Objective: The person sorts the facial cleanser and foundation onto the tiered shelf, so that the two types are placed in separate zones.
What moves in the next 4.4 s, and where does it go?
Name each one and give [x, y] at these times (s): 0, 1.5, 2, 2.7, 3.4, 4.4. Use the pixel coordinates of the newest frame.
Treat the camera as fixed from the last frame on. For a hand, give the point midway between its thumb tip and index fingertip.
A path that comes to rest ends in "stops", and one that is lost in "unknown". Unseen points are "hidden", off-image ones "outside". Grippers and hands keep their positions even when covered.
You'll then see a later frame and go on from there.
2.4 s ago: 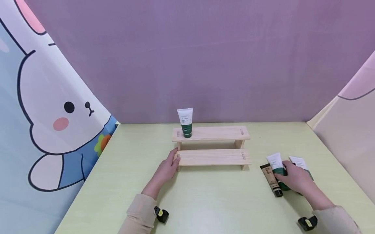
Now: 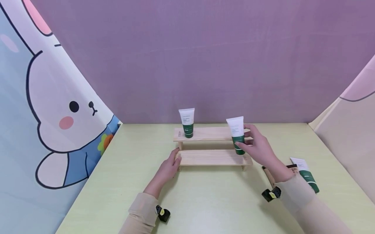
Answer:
white and green cleanser tube: [237, 135] [208, 122] stops
right hand: [238, 135] [212, 126] [245, 142] [294, 164] [306, 170] [302, 171]

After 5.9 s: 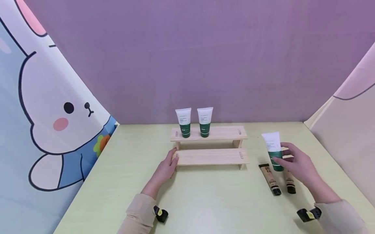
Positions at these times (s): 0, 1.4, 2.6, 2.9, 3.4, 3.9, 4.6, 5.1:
white and green cleanser tube: [274, 151] [226, 121] stops
beige foundation tube with black cap: [270, 179] [270, 179] [270, 179] [270, 176] [268, 175] [267, 175] [264, 168] [254, 161]
right hand: [275, 151] [227, 122] [264, 159] [268, 168] [266, 173] [266, 173] [262, 166] [253, 159]

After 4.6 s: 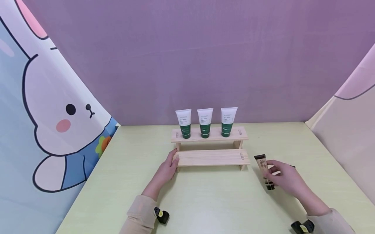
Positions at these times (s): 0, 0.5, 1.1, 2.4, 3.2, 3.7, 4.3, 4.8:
beige foundation tube with black cap: [264, 172] [255, 164] [235, 156] [199, 148] stops
beige foundation tube with black cap: [293, 168] [293, 168] [293, 168] [293, 168] [293, 168] [293, 168] [287, 178] [287, 178]
right hand: [263, 169] [253, 162] [235, 155] [198, 148] [217, 155] [249, 161] [282, 167] [291, 171]

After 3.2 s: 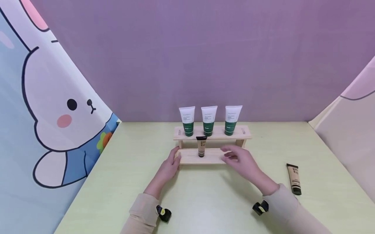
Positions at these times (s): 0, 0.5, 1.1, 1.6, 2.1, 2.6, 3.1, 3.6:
beige foundation tube with black cap: [294, 179] [294, 179] [293, 179] [292, 179] [291, 178] [283, 170] [271, 163] [248, 152]
right hand: [221, 154] [252, 161] [286, 167] [294, 171] [291, 174] [282, 167] [269, 160] [246, 150]

